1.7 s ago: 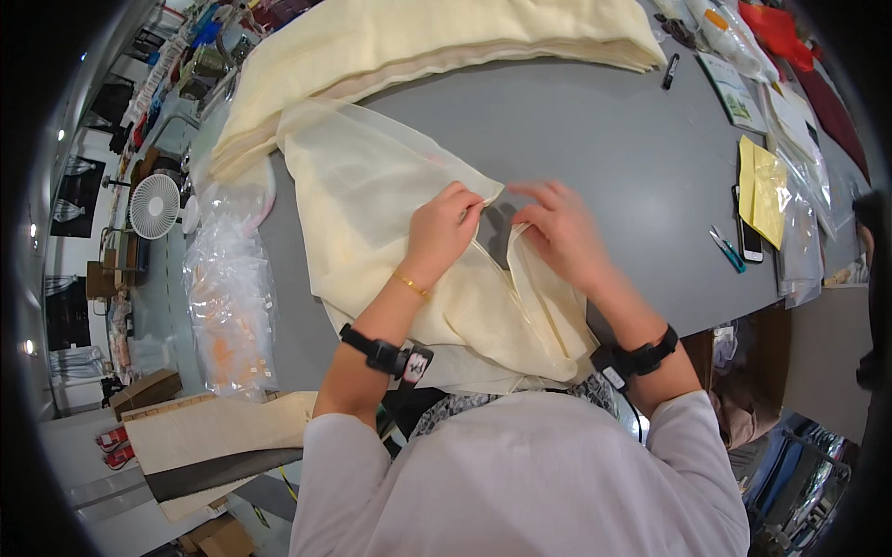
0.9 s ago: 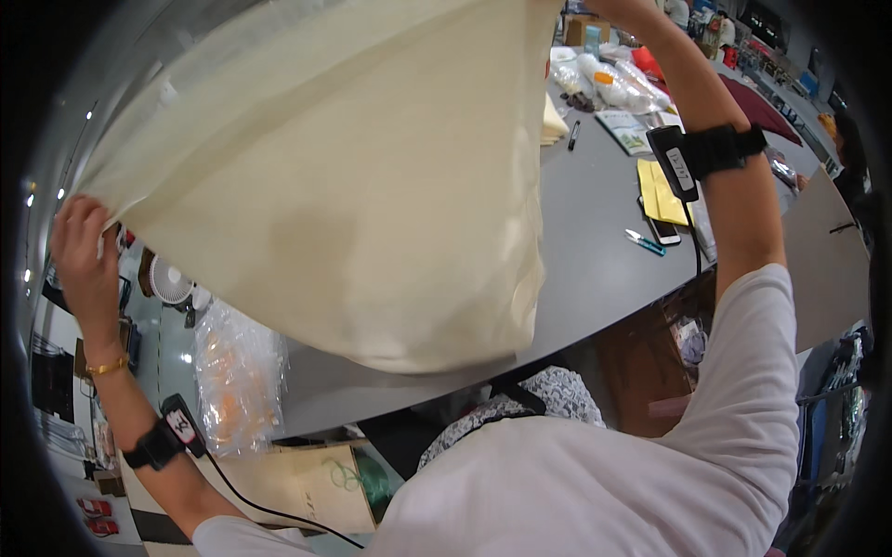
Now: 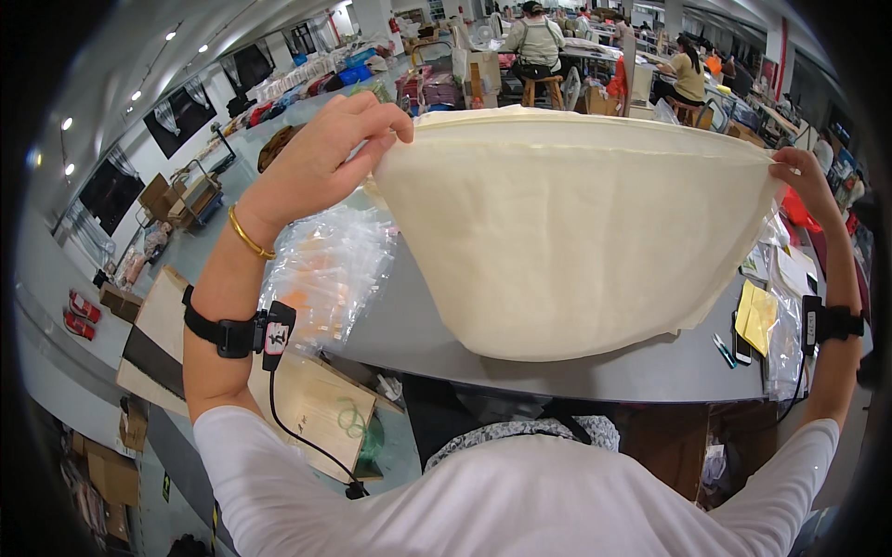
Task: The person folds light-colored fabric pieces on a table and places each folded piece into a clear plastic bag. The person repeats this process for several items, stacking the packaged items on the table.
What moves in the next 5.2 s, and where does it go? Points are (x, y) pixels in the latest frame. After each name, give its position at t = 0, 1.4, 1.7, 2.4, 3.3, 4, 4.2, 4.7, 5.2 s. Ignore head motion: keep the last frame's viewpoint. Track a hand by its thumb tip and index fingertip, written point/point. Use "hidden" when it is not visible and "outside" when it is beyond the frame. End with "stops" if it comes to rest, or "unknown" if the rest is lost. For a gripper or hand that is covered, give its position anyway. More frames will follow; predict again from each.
cream fabric piece: (564, 234) hidden (544, 272) (549, 302) (528, 306) (506, 289) (530, 299) (532, 347) (534, 333)

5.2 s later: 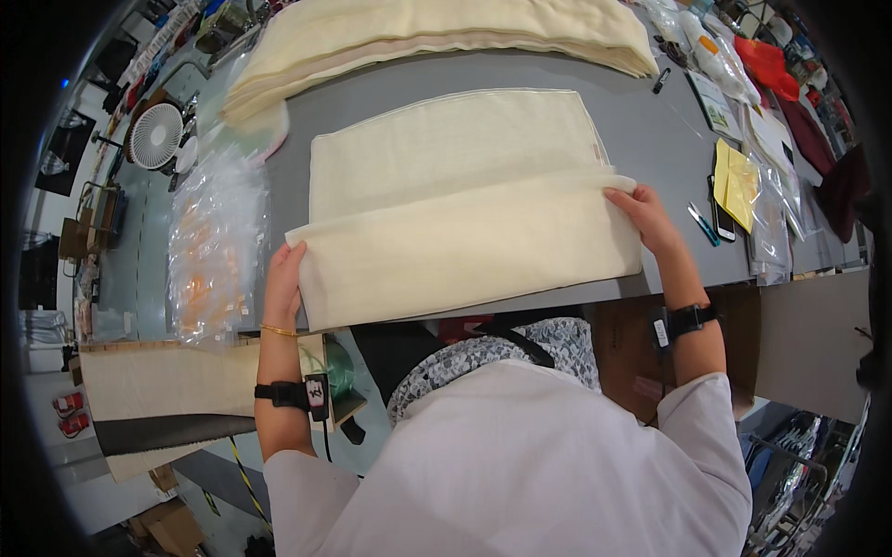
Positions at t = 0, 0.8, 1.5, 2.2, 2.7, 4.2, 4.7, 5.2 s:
cream fabric piece: (463, 223) (474, 211) (458, 167) (517, 203) (441, 209) (468, 185) (468, 185) (486, 175)
clear plastic bag with orange logo: hidden hidden hidden hidden hidden (218, 247) (217, 241) (220, 221)
left hand: (299, 246)/(307, 239) (330, 329)/(316, 280) (299, 161)/(299, 169) (423, 226)/(407, 194) (390, 201)/(391, 192) (230, 241)/(226, 253) (222, 228)/(212, 237) (225, 215)/(229, 217)
right hand: (609, 194)/(602, 196) (613, 277)/(619, 237) (572, 113)/(584, 113) (647, 175)/(651, 177) (445, 200)/(454, 176) (463, 222)/(452, 178) (464, 211)/(451, 172) (475, 202)/(462, 164)

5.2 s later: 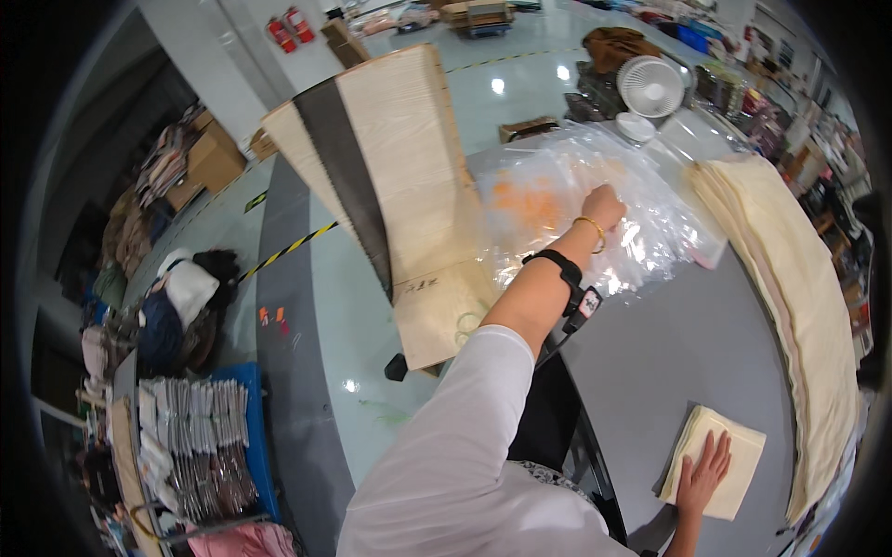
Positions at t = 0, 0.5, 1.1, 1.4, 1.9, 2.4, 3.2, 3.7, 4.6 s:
cream fabric piece: (714, 462) (735, 484) (735, 484) (735, 484) (735, 484) (710, 463) (668, 472) (689, 393) (669, 399)
clear plastic bag with orange logo: (606, 202) (753, 300) (682, 488) (691, 460) (726, 253) (676, 371) (662, 395) (671, 396) (662, 397)
left hand: (615, 208)/(612, 211) (687, 323)/(703, 311) (688, 427)/(699, 433) (684, 332)/(713, 338) (735, 236)/(765, 224) (687, 418)/(708, 386) (677, 434)/(693, 421) (662, 444)/(686, 437) (617, 493)/(647, 453)
right hand: (688, 457)/(715, 434) (705, 421)/(735, 398) (727, 484)/(734, 486) (725, 504)/(729, 506) (662, 480)/(680, 469) (690, 439)/(719, 423) (666, 450)/(684, 427) (685, 385)/(707, 366) (649, 435)/(648, 406)

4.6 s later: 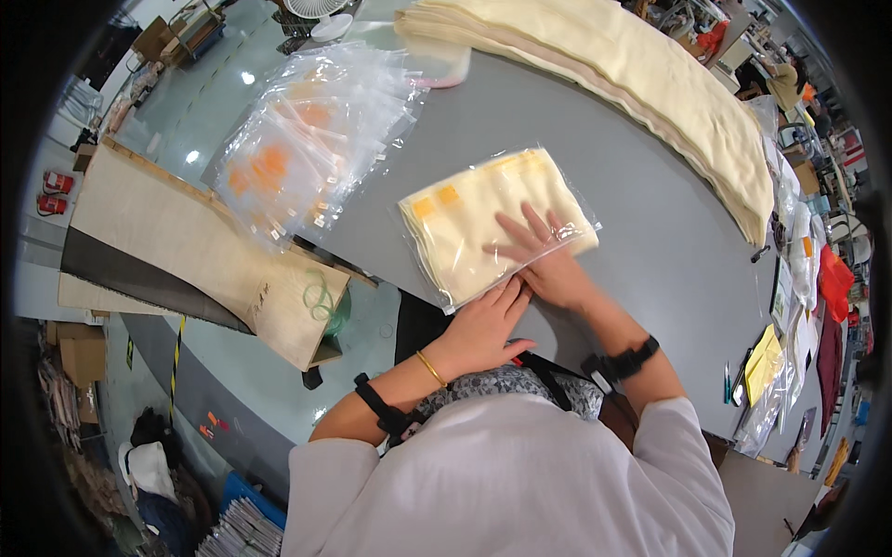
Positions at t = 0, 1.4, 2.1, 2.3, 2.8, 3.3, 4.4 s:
cream fabric piece: (495, 226) (514, 238) (503, 228) (503, 227) (506, 228) (501, 231) (589, 274)
clear plastic bag with orange logo: (498, 227) (513, 240) (505, 231) (504, 230) (509, 231) (500, 234) (514, 159)
left hand: (531, 342)/(528, 287) (502, 249)/(526, 203) (527, 288)/(546, 242) (523, 285)/(543, 240) (512, 286)/(542, 254) (409, 208)/(403, 193) (534, 210)/(546, 179)
right hand: (518, 268)/(490, 245) (523, 267)/(532, 219) (517, 274)/(540, 216) (519, 275)/(540, 215) (554, 283)/(580, 236) (520, 268)/(510, 251) (564, 300)/(560, 272)

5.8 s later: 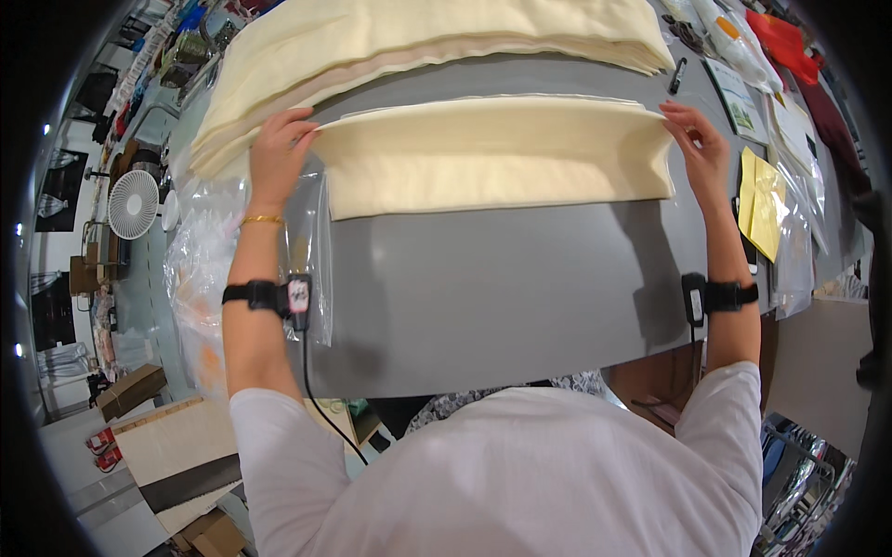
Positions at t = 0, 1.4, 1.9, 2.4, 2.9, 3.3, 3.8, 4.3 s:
cream fabric piece: (495, 156) (506, 242) (514, 269) (500, 212) (549, 232) (484, 235) (483, 239) (509, 218)
left hand: (313, 133)/(310, 127) (321, 227)/(326, 216) (335, 361)/(340, 342) (329, 204)/(317, 195) (469, 271)/(436, 223) (396, 231)/(409, 233) (424, 240)/(402, 205) (327, 284)/(306, 265)
right hand: (668, 121)/(665, 118) (654, 192)/(661, 185) (675, 335)/(677, 317) (650, 139)/(664, 138) (710, 205)/(713, 213) (450, 221)/(458, 188) (527, 265)/(552, 209) (521, 228)/(517, 190)

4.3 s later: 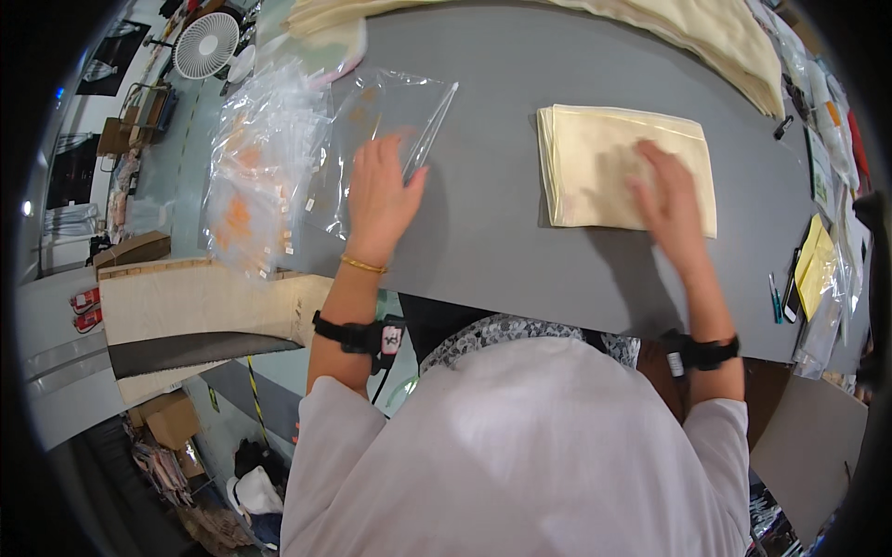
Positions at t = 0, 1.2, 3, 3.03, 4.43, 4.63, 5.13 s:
cream fabric piece: (624, 170) (607, 205) (553, 148) (555, 150) (549, 156) (551, 151) (549, 162)
clear plastic bag with orange logo: (383, 146) (533, 130) (551, 152) (553, 154) (553, 158) (556, 155) (557, 164)
left hand: (416, 164)/(402, 137) (543, 212)/(550, 193) (581, 290)/(583, 232) (580, 291)/(583, 235) (553, 233)/(573, 166) (545, 258)/(564, 220) (640, 118)/(645, 114)
right hand: (633, 184)/(639, 149) (595, 207)/(598, 179) (493, 178)/(479, 141) (493, 182)/(480, 143) (621, 168)/(639, 125) (629, 159)/(642, 129) (652, 129)/(657, 130)

